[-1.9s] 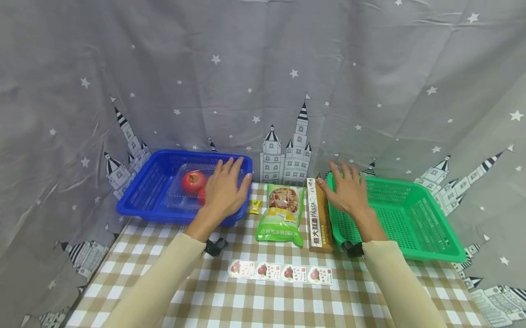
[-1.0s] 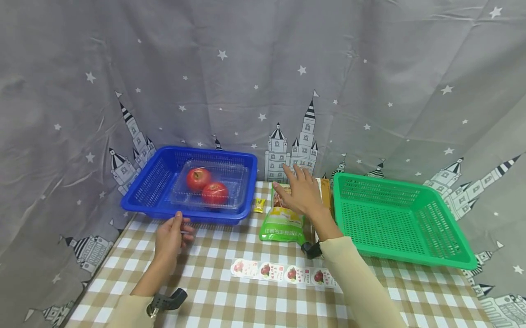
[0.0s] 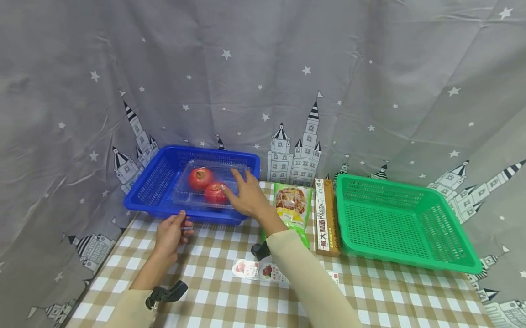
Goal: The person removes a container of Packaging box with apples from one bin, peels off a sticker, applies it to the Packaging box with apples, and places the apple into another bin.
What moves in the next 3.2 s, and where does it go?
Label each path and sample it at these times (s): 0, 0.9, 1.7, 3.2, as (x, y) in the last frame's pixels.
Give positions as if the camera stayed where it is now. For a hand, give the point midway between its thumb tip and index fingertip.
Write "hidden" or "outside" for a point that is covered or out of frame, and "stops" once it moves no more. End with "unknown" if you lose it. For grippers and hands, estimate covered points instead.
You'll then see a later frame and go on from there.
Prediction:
clear plastic box of apples: (207, 184) (206, 182) (206, 182) (198, 173)

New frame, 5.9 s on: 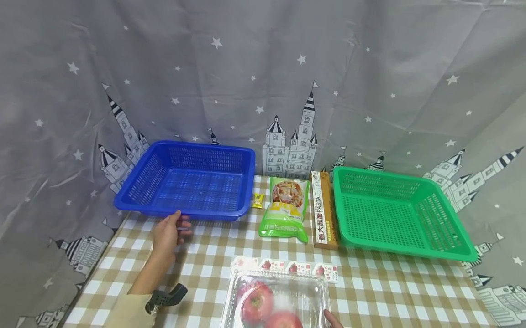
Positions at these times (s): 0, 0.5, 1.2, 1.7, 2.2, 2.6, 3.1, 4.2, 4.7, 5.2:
strip of apple stickers: (284, 267) (284, 267) (287, 261) (282, 253) (272, 242) (274, 241) (278, 244) (278, 244) (277, 245) (265, 245)
apple label sticker: (245, 263) (245, 263) (245, 263) (247, 253) (261, 240) (268, 238) (269, 240) (268, 240) (271, 243) (272, 244)
left hand: (175, 214) (220, 242) (232, 257) (233, 247) (247, 230) (254, 229) (257, 232) (260, 233) (260, 233) (249, 234)

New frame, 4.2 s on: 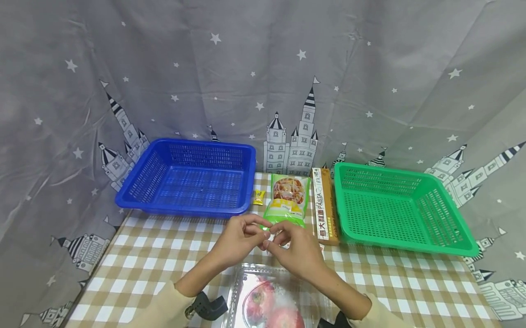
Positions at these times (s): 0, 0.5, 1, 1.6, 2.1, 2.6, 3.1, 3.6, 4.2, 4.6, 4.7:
strip of apple stickers: (279, 241) (279, 242) (267, 242) (265, 247) (290, 251) stops
apple label sticker: (270, 237) (273, 240) (273, 241) (281, 245) (284, 258) (289, 270) (290, 286) (287, 306) (285, 309) stops
left hand: (262, 230) (261, 230) (250, 231) (236, 238) (233, 238) (219, 268) (227, 299) stops
right hand: (257, 237) (264, 239) (268, 243) (279, 251) (284, 261) (282, 265) (280, 271) (277, 289) (275, 292) stops

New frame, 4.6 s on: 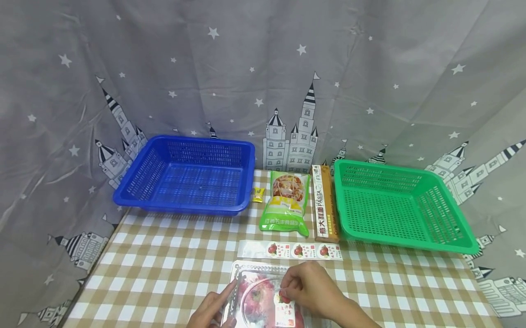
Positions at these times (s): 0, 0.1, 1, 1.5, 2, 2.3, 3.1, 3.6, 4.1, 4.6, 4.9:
clear plastic box of apples: (277, 299) (277, 299) (277, 299) (278, 298) (277, 299) (277, 298) (277, 298) (277, 298) (279, 296) (288, 279) (298, 261)
apple label sticker: (284, 309) (284, 309) (284, 309) (284, 309) (283, 308) (283, 307) (284, 306) (284, 306) (285, 306) (292, 274) (302, 251)
left hand: (228, 298) (229, 297) (230, 297) (230, 297) (230, 298) (229, 297) (229, 298) (229, 296) (228, 293) (231, 266) (240, 244)
right hand: (275, 291) (272, 291) (272, 290) (272, 298) (274, 314) (275, 309) (330, 242) (362, 235) (364, 236) stops

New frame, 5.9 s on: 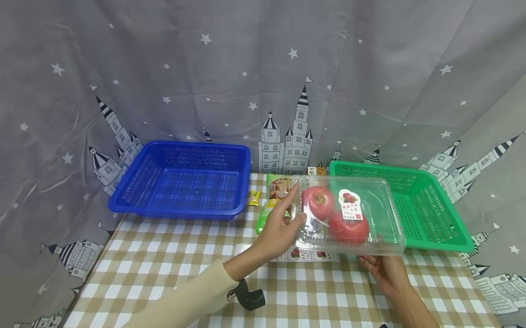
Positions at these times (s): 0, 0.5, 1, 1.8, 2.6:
clear plastic box of apples: (347, 215) (379, 202) (388, 198) (383, 204) (389, 208)
apple label sticker: (350, 205) (382, 190) (394, 189) (389, 197) (392, 202)
left hand: (291, 198) (327, 184) (346, 179) (350, 184) (353, 196)

